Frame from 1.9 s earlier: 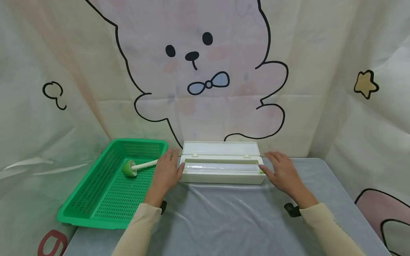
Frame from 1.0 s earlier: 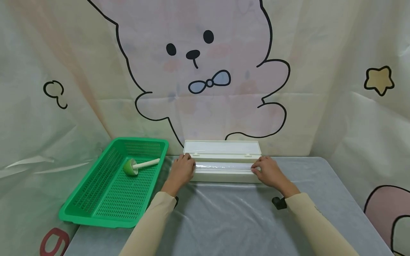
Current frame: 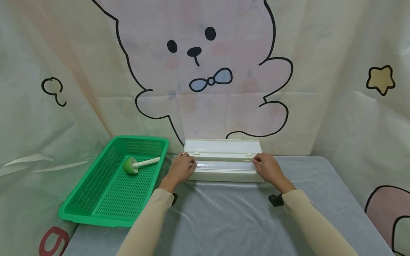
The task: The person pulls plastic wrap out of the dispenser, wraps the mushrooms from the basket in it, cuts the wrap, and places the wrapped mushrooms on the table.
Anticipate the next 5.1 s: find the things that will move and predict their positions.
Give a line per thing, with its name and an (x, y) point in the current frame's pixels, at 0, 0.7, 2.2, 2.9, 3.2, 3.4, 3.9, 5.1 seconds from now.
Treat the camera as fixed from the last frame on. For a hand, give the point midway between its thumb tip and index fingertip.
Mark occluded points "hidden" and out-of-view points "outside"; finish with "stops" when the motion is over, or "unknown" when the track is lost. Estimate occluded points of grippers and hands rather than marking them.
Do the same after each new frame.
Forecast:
clear plastic wrap sheet: (224, 165) (224, 163) (225, 158) (225, 153) (226, 151) (225, 149) (226, 147) (228, 144)
left hand: (199, 166) (200, 166) (197, 152) (196, 143) (196, 139) (195, 137) (194, 131) (191, 127)
right hand: (256, 162) (255, 156) (257, 154) (260, 144) (262, 140) (264, 138) (267, 131) (276, 125)

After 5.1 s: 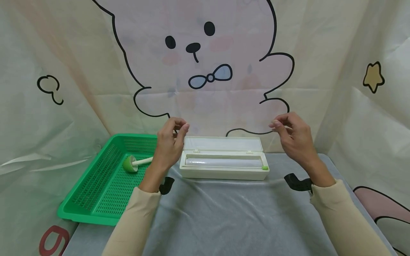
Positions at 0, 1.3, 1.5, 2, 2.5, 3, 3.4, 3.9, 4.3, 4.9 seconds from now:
clear plastic wrap sheet: (227, 142) (229, 190) (228, 194) (228, 202) (227, 204) (226, 205) stops
left hand: (190, 125) (193, 205) (194, 215) (197, 229) (200, 233) (205, 210) (200, 212) (198, 209) (188, 180) (137, 149)
right hand: (277, 123) (274, 208) (271, 219) (266, 239) (263, 232) (255, 210) stops

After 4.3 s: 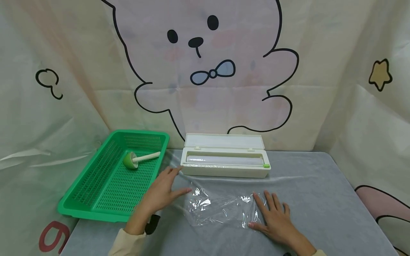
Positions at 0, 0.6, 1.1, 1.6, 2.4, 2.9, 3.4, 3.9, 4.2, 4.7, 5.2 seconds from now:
green-capped toy mushroom: (138, 159) (138, 159) (139, 159) (138, 158) (153, 140) (195, 162) (221, 188) (224, 196) stops
left hand: (189, 178) (138, 146) (133, 156) (131, 159) (147, 142) (190, 163) (217, 189) (222, 197) (221, 196) (212, 196) (200, 225)

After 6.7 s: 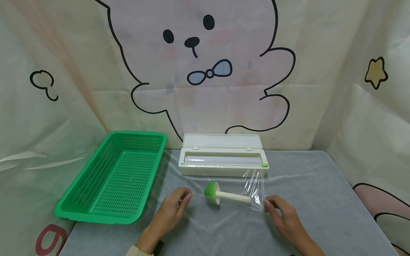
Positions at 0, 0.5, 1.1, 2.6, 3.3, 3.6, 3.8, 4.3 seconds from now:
green-capped toy mushroom: (223, 195) (223, 189) (222, 182) (224, 172) (223, 162) (223, 161) (223, 158) (224, 156)
clear plastic wrap sheet: (228, 193) (226, 188) (225, 180) (226, 170) (227, 163) (228, 161) (228, 159) (228, 157)
left hand: (193, 197) (194, 183) (194, 170) (194, 160) (194, 152) (193, 150) (193, 148) (192, 146)
right hand: (268, 204) (264, 187) (261, 174) (262, 164) (263, 153) (264, 150) (265, 149) (267, 147)

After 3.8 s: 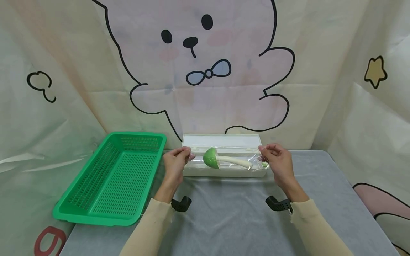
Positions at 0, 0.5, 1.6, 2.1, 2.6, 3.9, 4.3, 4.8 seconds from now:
green-capped toy mushroom: (222, 159) (223, 157) (225, 184) (224, 205) (223, 206) (226, 206) (227, 203) (225, 190)
clear plastic wrap sheet: (227, 159) (228, 157) (228, 181) (227, 200) (225, 204) (227, 204) (228, 200) (226, 190)
left hand: (192, 149) (191, 147) (192, 171) (193, 193) (193, 197) (203, 213) (205, 203) (198, 187)
right hand: (264, 149) (266, 147) (268, 174) (264, 195) (259, 203) (254, 218) (257, 210) (259, 190)

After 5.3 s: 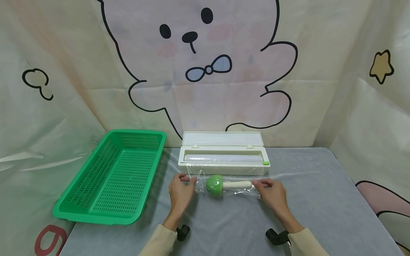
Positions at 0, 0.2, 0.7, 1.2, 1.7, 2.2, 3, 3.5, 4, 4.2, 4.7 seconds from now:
green-capped toy mushroom: (226, 185) (225, 184) (226, 170) (225, 162) (225, 167) (226, 193) (225, 184) stops
clear plastic wrap sheet: (226, 185) (226, 184) (226, 169) (226, 163) (226, 167) (227, 193) (226, 185) stops
left hand: (194, 177) (197, 176) (194, 161) (194, 153) (193, 157) (194, 186) (199, 182) (198, 182) (196, 179) (193, 178) (190, 170)
right hand: (260, 182) (258, 181) (261, 165) (262, 155) (264, 161) (262, 189) (258, 185) (257, 186) (261, 185) (265, 181) (269, 165)

